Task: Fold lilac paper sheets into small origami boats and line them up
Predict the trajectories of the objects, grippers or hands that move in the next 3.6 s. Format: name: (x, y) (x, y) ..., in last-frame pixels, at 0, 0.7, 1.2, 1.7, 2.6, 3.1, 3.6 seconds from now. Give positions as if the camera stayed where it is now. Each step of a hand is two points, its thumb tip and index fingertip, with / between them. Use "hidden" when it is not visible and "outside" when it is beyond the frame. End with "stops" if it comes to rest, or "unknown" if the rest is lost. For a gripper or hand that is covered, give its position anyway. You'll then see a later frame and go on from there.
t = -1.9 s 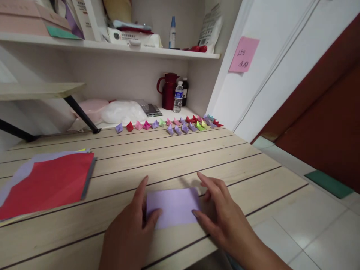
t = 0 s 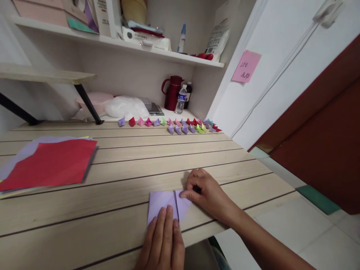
lilac origami paper sheet: (168, 206) (169, 204) (168, 204) (174, 219) (201, 244) (183, 221) (174, 223)
left hand: (174, 244)/(177, 222) (174, 237)/(180, 213) (174, 237)/(180, 213) (173, 251)/(180, 239) unknown
right hand: (179, 193)/(191, 195) (205, 180)/(196, 168) (205, 222)/(197, 191) (203, 247)/(193, 244) (175, 224)/(183, 216) (160, 213)/(158, 201) (195, 257)/(178, 230)

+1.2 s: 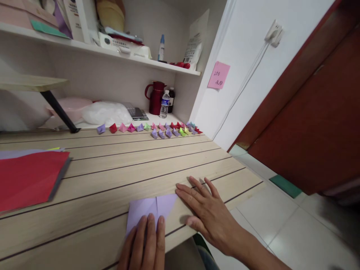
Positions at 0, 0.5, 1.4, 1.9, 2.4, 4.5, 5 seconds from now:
lilac origami paper sheet: (151, 211) (155, 227) (178, 248) (165, 227) (156, 231) (153, 224) (154, 237)
left hand: (156, 245)/(162, 220) (153, 261)/(162, 247) unknown
right hand: (187, 225)/(179, 195) (183, 251)/(174, 249) (154, 232)/(163, 222) (142, 223)/(140, 210) (175, 262)/(160, 238) (176, 252)/(167, 211) (172, 258)/(162, 237)

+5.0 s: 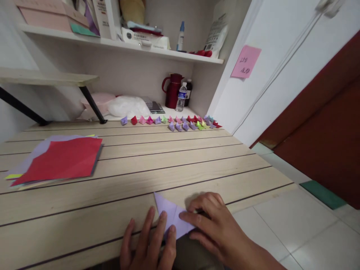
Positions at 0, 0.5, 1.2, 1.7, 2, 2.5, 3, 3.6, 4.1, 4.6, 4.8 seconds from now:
lilac origami paper sheet: (173, 216) (162, 196) (159, 143) (160, 140) (158, 142) (159, 143) (159, 144) (166, 148) (168, 161) (164, 198) (165, 199)
left hand: (168, 236)/(175, 228) (150, 201)/(150, 210) (153, 142)/(151, 148) (139, 135)/(154, 140) (153, 141)/(156, 144) (155, 143)/(160, 142) (155, 142)/(161, 140) (161, 147)/(162, 151) (151, 149)/(151, 153) (152, 198)/(141, 178) (150, 201)/(158, 185)
right hand: (190, 235)/(181, 216) (192, 171)/(176, 166) (158, 143)/(166, 150) (161, 142)/(169, 150) (159, 144)/(167, 152) (170, 133)/(162, 131) (163, 147)/(162, 131) (161, 146)/(163, 137) (166, 162)/(165, 160) (178, 194)/(172, 188) (181, 198)/(172, 190)

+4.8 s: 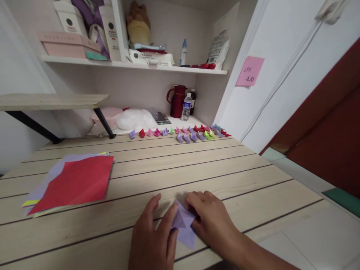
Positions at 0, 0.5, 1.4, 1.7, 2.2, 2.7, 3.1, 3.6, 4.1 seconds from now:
lilac origami paper sheet: (183, 222) (187, 223) (194, 250) (198, 261) (197, 260) (195, 258) (188, 252) (188, 255) (185, 251)
left hand: (167, 226)/(175, 207) (165, 231)/(178, 219) outside/(192, 254) outside/(192, 246) outside/(190, 247) (181, 251)/(180, 226) (172, 266)/(183, 243) outside/(188, 244) (191, 253)/(186, 223)
right hand: (200, 220)/(189, 212) (213, 218)/(200, 214) outside/(191, 244) outside/(194, 242) (208, 258)/(198, 247) (199, 240)/(199, 238) (192, 234)/(187, 222) outside/(186, 242) outside/(186, 245)

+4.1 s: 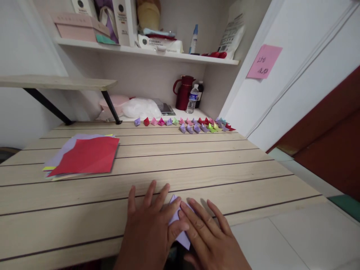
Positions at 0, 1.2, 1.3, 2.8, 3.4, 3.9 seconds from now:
lilac origami paper sheet: (178, 222) (197, 215) (190, 212) (183, 211) (182, 210) (181, 206)
left hand: (183, 223)/(181, 201) (183, 205)/(178, 221) (180, 198)/(174, 213) (174, 221)/(173, 217) (170, 212)/(168, 213) (179, 230)/(193, 212)

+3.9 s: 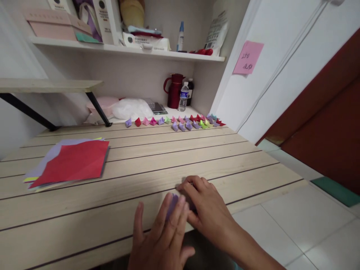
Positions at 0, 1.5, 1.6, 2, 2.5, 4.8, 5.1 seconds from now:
lilac origami paper sheet: (174, 204) (182, 210) (179, 206) (175, 206) (188, 221) (176, 207) (178, 209)
right hand: (182, 204)/(177, 192) (186, 223)/(189, 230) (184, 219)/(185, 224) (182, 222)/(182, 229) (204, 217)/(184, 199) (189, 203)/(187, 205) (190, 207)/(185, 209)

